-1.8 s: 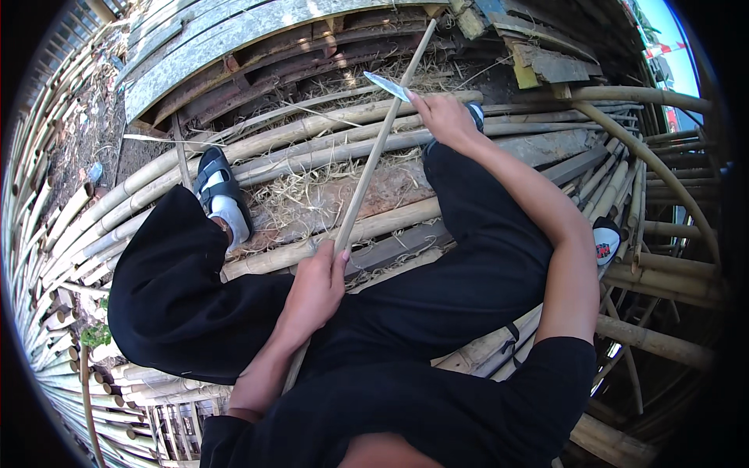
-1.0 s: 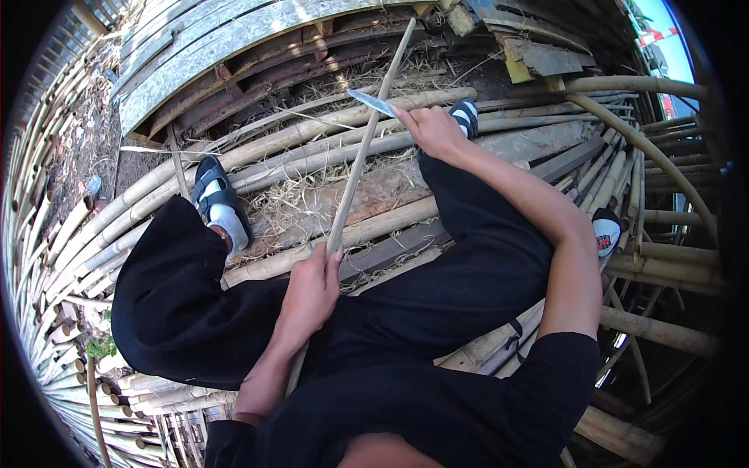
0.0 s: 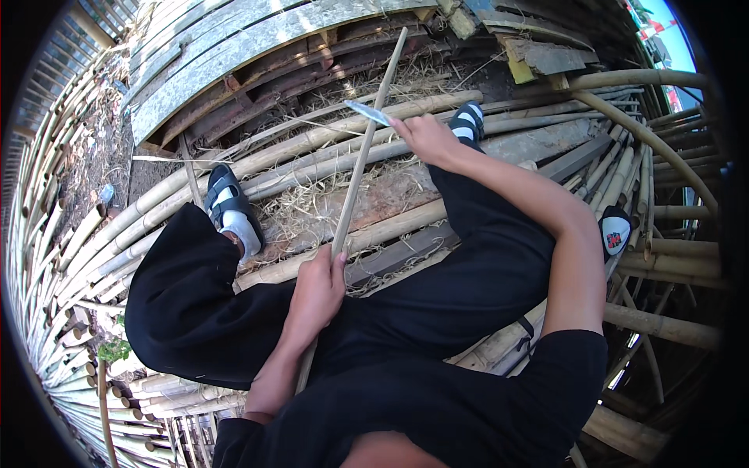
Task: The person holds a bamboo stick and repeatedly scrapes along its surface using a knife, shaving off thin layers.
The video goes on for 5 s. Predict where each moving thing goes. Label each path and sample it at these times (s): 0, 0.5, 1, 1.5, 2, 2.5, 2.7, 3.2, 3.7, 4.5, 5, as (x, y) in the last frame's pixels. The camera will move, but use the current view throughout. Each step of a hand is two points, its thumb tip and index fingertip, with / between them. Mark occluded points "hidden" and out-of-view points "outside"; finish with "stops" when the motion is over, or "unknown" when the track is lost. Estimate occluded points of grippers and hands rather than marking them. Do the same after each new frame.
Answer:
flat bamboo strip: (355, 186) (343, 198) (338, 218) (355, 211) (346, 194) (362, 165) (362, 182) (357, 177) (369, 168) (363, 177) (364, 173)
knife with black handle: (391, 122) (441, 49) (452, 80) (429, 79) (414, 78) (390, 112) (391, 120) (379, 154) (399, 158) (405, 145) (423, 99)
left hand: (343, 251)/(336, 260) (336, 248)/(335, 255) (336, 264)/(336, 270) (337, 268)/(341, 274) (333, 267)/(330, 279) (357, 253)/(349, 259) (355, 261)/(347, 272) (352, 247)/(345, 260) (365, 225)/(353, 246) (357, 230)/(348, 249) (356, 231)/(347, 251)
right hand: (391, 119)/(409, 136) (424, 55)/(448, 77) (424, 87)/(452, 92) (447, 100)/(468, 107) (387, 78)/(400, 97) (367, 114)/(381, 132) (373, 120)/(386, 143) (384, 166)/(395, 160) (398, 163)/(417, 160) (404, 144)/(419, 145) (425, 100)/(443, 112)

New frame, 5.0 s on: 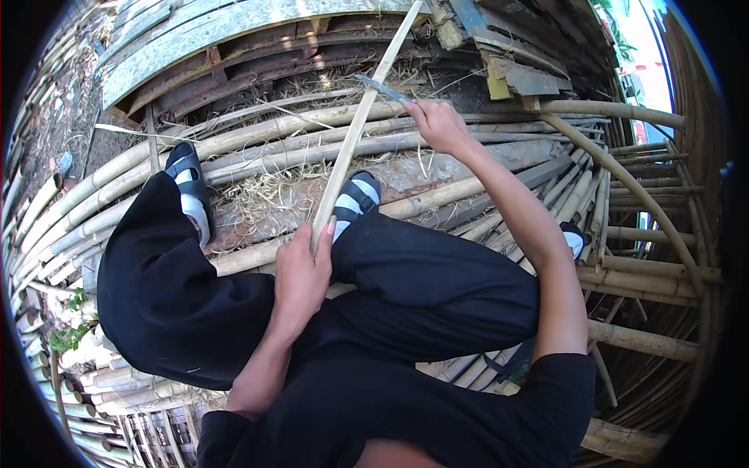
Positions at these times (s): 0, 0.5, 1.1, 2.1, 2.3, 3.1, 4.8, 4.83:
flat bamboo strip: (342, 165) (335, 155) (355, 160) (330, 161) (342, 164) (343, 160) (361, 184) (361, 188)
knife with black handle: (404, 101) (377, 129) (446, 76) (348, 197) (392, 128) (430, 93) (402, 119) (402, 120)
left hand: (328, 224)/(315, 244) (322, 224)/(312, 241) (335, 232)/(322, 252) (332, 226)/(312, 240) (339, 234)/(320, 247) (335, 234)/(317, 247) (340, 237)/(342, 216) (340, 236)/(344, 217)
right hand: (406, 101)/(419, 116) (377, 128)/(393, 136) (447, 76)/(455, 93) (349, 197)/(363, 186) (388, 138)/(402, 145) (430, 92)/(440, 110) (381, 113)/(372, 133) (382, 113)/(372, 133)

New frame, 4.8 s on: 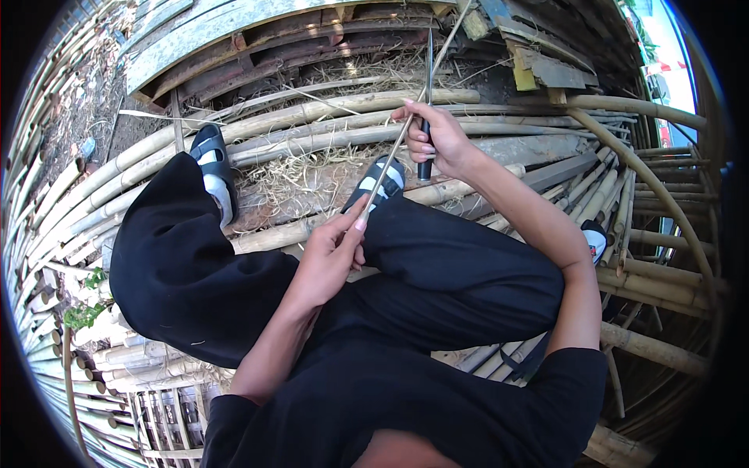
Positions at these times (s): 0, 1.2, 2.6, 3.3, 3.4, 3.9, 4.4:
flat bamboo strip: (385, 171) (374, 166) (379, 169) (369, 170) (368, 170) stops
knife with black handle: (427, 105) (429, 86) (418, 88) (415, 109) (413, 103) (422, 96) (403, 119)
left hand: (363, 218)/(367, 200) (353, 194)/(359, 233) (374, 216)/(367, 241) (358, 220)/(350, 242) (359, 220)/(350, 242) (358, 217)/(350, 238) (354, 217)/(345, 233)
right hand: (407, 97)/(398, 118) (437, 85)/(434, 98) (423, 86)/(430, 102) (418, 106)/(428, 119) (420, 97)/(429, 111) (423, 98)/(430, 107) (407, 120)/(416, 126)

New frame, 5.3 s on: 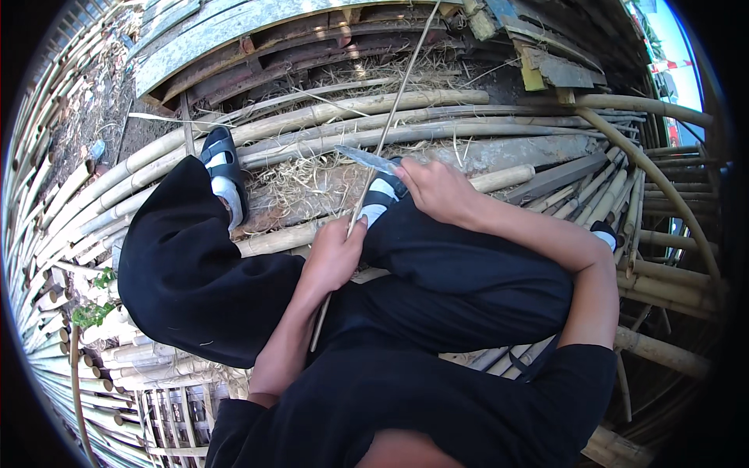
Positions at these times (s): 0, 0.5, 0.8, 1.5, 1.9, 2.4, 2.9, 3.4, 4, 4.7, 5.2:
flat bamboo strip: (372, 172) (369, 178) (374, 174) (367, 183) (368, 184) (370, 183) (371, 174) (389, 173) (376, 142) (356, 154) (370, 160)
knife with black handle: (393, 170) (384, 181) (394, 154) (376, 199) (376, 200) (371, 198) (462, 135) (457, 93) (443, 89) (389, 157) (385, 120)
left hand: (364, 218)/(358, 233) (364, 218)/(358, 234) (368, 216)/(361, 236) (371, 233)/(353, 244) (369, 234)/(354, 245) (370, 234)/(355, 243) (377, 231)/(359, 247) (371, 272)/(346, 285) (348, 231)/(332, 224) (346, 215)/(347, 208) (354, 216)/(350, 182)
right hand: (403, 164)/(414, 167) (395, 178)/(406, 181) (398, 154)/(411, 159) (387, 192)/(398, 196) (376, 209)/(397, 208) (361, 201)/(390, 213) (440, 118)/(444, 136) (437, 64)/(435, 82) (414, 59)/(417, 78) (378, 166)/(382, 174) (418, 138)/(386, 112)

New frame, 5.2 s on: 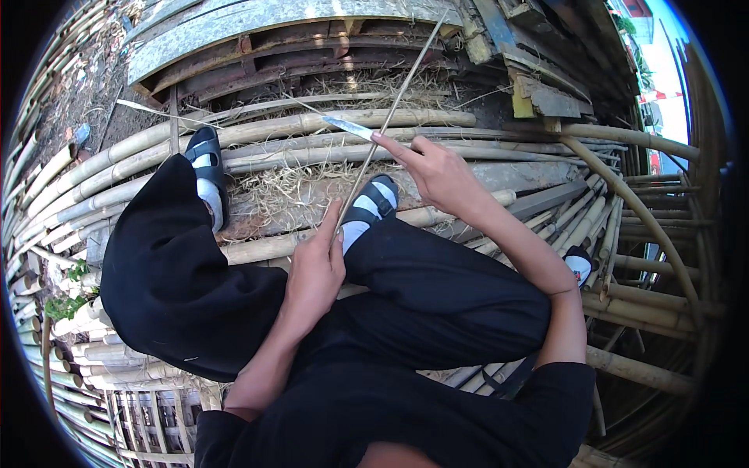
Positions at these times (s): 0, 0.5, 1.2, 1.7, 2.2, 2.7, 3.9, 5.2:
knife with black handle: (378, 138) (389, 148) (379, 171) (421, 120) (390, 153) (415, 133) (422, 117) (425, 116)
left hand: (339, 233)/(337, 198) (342, 235)/(341, 202) (337, 235)/(336, 204) (336, 237)/(336, 205) (336, 237)/(333, 208) (338, 240)/(337, 210) (334, 240)/(331, 215) (333, 240)/(330, 216)
right hand: (409, 159)/(380, 130) (420, 163)/(396, 139) (411, 169)/(390, 147) (433, 141)/(416, 116) (413, 161)/(396, 138) (430, 153)/(415, 128) (434, 127)/(422, 104) (419, 132)/(430, 128)

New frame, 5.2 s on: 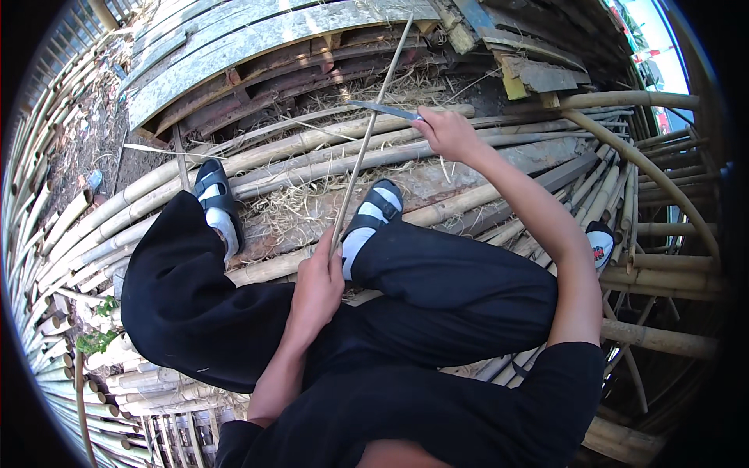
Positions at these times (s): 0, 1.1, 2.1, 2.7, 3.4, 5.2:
flat bamboo strip: (351, 185) (344, 178) (352, 176) (356, 183) (370, 177) (359, 177)
knife with black handle: (413, 117) (420, 114) (410, 113) (395, 160) (470, 69) (416, 100)
left hand: (339, 249)/(334, 227) (339, 240)/(341, 223) (340, 243)/(341, 224) (341, 247)/(344, 231) (350, 250)/(353, 237) (348, 242)/(357, 244)
right hand: (409, 133)/(421, 128) (418, 122)/(433, 120) (411, 119)/(424, 121) (399, 154)/(410, 148) (466, 73)/(475, 85) (419, 107)/(427, 113)

